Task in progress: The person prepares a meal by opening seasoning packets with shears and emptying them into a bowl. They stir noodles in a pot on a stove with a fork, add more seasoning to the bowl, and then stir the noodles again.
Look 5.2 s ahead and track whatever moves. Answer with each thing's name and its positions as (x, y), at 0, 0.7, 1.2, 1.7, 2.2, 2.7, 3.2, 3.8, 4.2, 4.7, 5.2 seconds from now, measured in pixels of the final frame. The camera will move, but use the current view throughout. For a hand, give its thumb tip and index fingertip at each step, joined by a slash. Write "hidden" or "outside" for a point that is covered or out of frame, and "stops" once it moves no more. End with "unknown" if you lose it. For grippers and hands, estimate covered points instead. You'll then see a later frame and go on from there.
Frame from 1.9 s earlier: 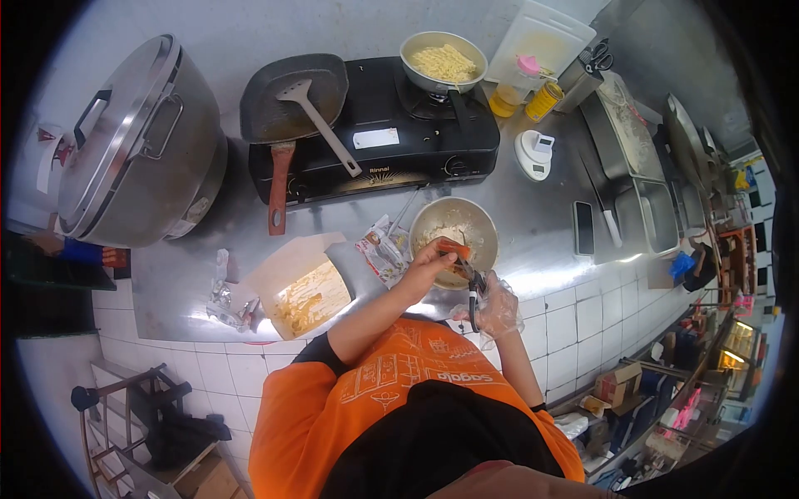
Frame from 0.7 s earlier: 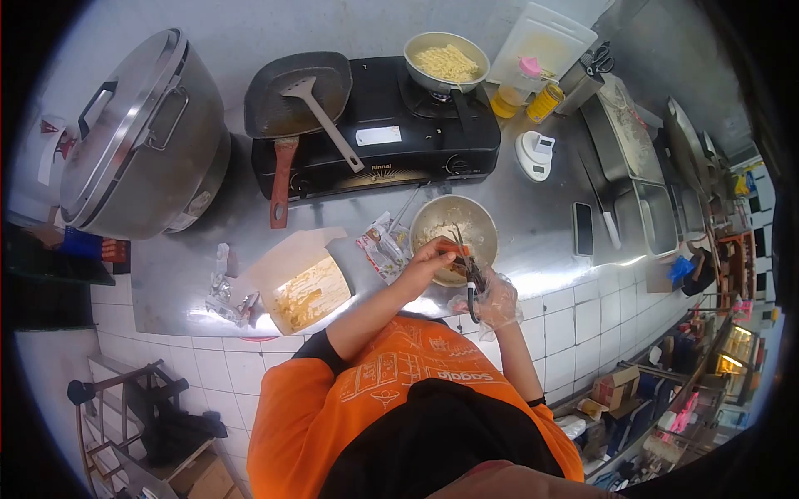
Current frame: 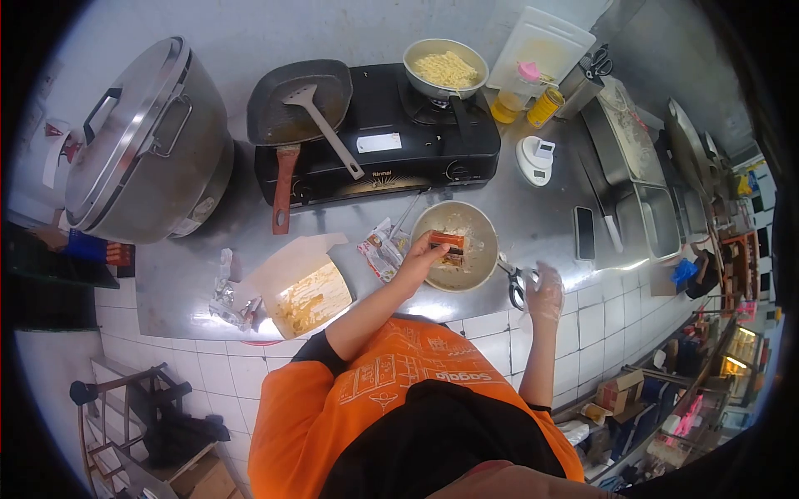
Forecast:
red and brown sauce sachet: (449, 246) (453, 251) (453, 254) (453, 258) (452, 261) (456, 261) (456, 255) (456, 255) (457, 249) (457, 249) (452, 244)
left hand: (447, 242)/(452, 232) (449, 251)/(445, 238) (456, 267)/(466, 252) (462, 266)/(468, 249) (447, 254)/(451, 254) (451, 249)/(454, 249) (445, 243)/(447, 244) (455, 247)/(456, 245) (454, 249)/(455, 241) (452, 251)/(458, 249) (452, 245)/(453, 240)
right hand: (517, 278)/(531, 263) (482, 246)/(487, 247) (408, 215)/(414, 213) (385, 247)/(391, 239) (465, 258)/(468, 252) (462, 254)/(466, 252) (467, 253)/(466, 248) (461, 255)/(456, 248) (460, 248)/(459, 244) (461, 254)/(456, 246) (455, 246)/(453, 239)

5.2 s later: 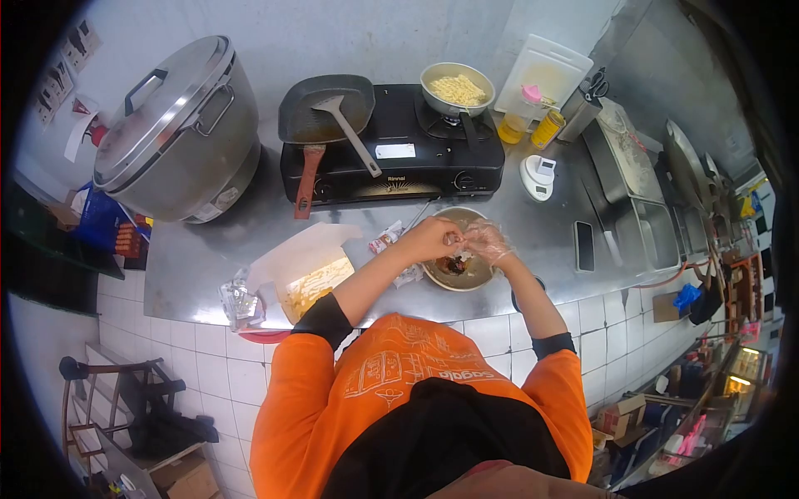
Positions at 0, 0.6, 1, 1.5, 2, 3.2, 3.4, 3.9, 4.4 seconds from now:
red and brown sauce sachet: (458, 242) (457, 248) (457, 248) (455, 248) (454, 249) (391, 244) (391, 246) hidden hidden
crumpled silver foil wrapper: (241, 301) (241, 301) (241, 301) (241, 301) (241, 301) (195, 267) (220, 259) (399, 239) (389, 217)
left hand: (458, 240)/(459, 236) (451, 235)/(457, 229) (448, 235)/(455, 232) (449, 238)/(457, 235) (241, 268)/(217, 251) (186, 275)/(184, 271) (208, 266)/(202, 260) (386, 238)/(368, 222) (383, 235)/(354, 224)
right hand: (461, 245)/(459, 240) (457, 239)/(459, 236) (459, 244)/(457, 239) (459, 245)/(461, 239) (459, 246)/(461, 242) (388, 241)/(391, 237) (389, 238)/(392, 236) (485, 190)/(455, 190) (450, 208)/(445, 199)

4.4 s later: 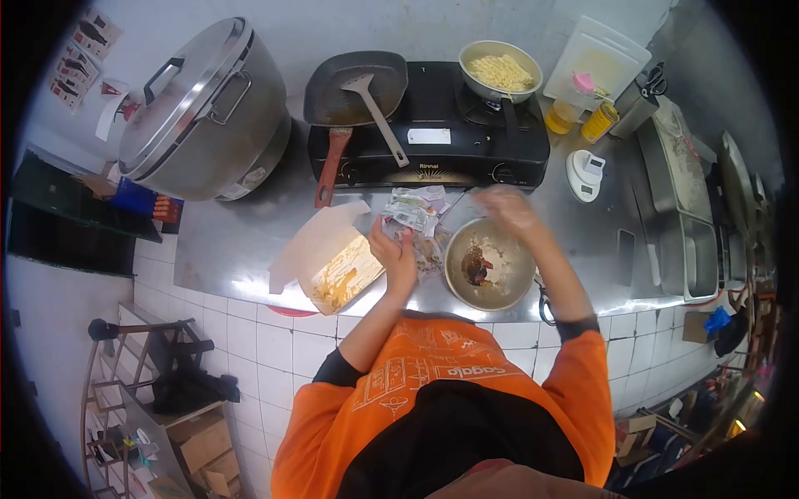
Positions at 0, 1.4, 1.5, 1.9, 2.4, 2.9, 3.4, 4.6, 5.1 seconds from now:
metal fork: (454, 202) (529, 81) (527, 82) (532, 77) (541, 60) (518, 70) (529, 74) (526, 71) (531, 78)
left hand: (406, 229)/(378, 215) (388, 257)/(387, 236) (372, 267)/(371, 249) (365, 279)/(367, 265) (364, 288)/(367, 276) (363, 287)/(366, 278) (364, 288)/(368, 279) (368, 281)/(373, 275) (394, 258)/(400, 251)
right hand: (483, 204)/(479, 193) (549, 63)/(550, 66) (554, 68)/(549, 71) (557, 66)/(555, 66) (573, 58)/(567, 57) (546, 64)/(546, 70) (549, 66)/(548, 68) (544, 59)/(542, 58) (558, 67)/(556, 71)

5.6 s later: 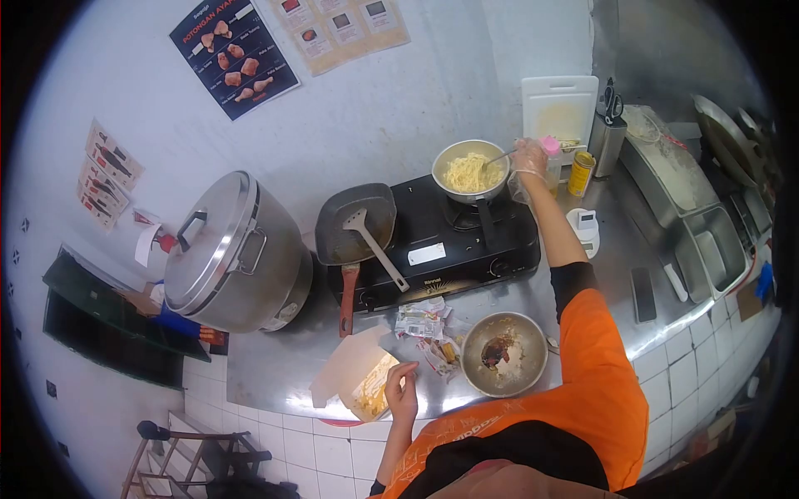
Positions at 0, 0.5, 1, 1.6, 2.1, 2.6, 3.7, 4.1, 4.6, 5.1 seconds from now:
metal fork: (498, 157) (494, 159) (492, 163) (497, 162) (496, 163) (472, 135) (478, 120) (482, 144) (490, 172) (510, 182)
left hand: (410, 369)/(415, 363) (406, 368)/(412, 365) (415, 362)/(421, 356) (414, 369)/(419, 363) (408, 377)/(413, 373) (404, 383)/(410, 378) (508, 265)/(501, 286) (506, 268)/(507, 283) (448, 303)/(455, 303) (434, 339)/(436, 333)
right hand: (514, 137)/(516, 144) (508, 139)/(512, 143) (512, 140)/(513, 145) (520, 143)/(514, 146) (515, 141)/(513, 143) (487, 106)/(486, 108) (486, 103)/(486, 96) (493, 137)/(487, 135) (518, 215)/(511, 203) (554, 192)/(548, 185)

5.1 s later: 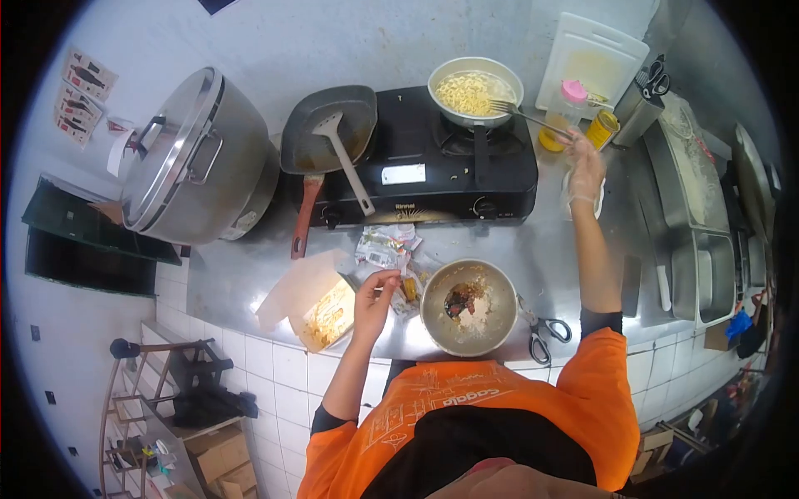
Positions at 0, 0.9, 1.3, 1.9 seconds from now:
crumpled silver foil wrapper: (386, 247) (398, 241) (395, 244) (406, 283)
red and white noodle packet: (406, 293) (406, 293) (406, 293) (414, 307)
metal fork: (529, 117) (514, 291) stops
steel mixing bowl: (468, 308) (468, 308) (506, 293) (498, 298)
left hand: (394, 279)/(397, 271) (389, 257)/(362, 252) (380, 252)/(354, 253) (396, 297)/(367, 286)
right hand: (573, 145)/(567, 135) (517, 283)/(524, 277) (543, 275)/(547, 273) (424, 257)/(432, 249)

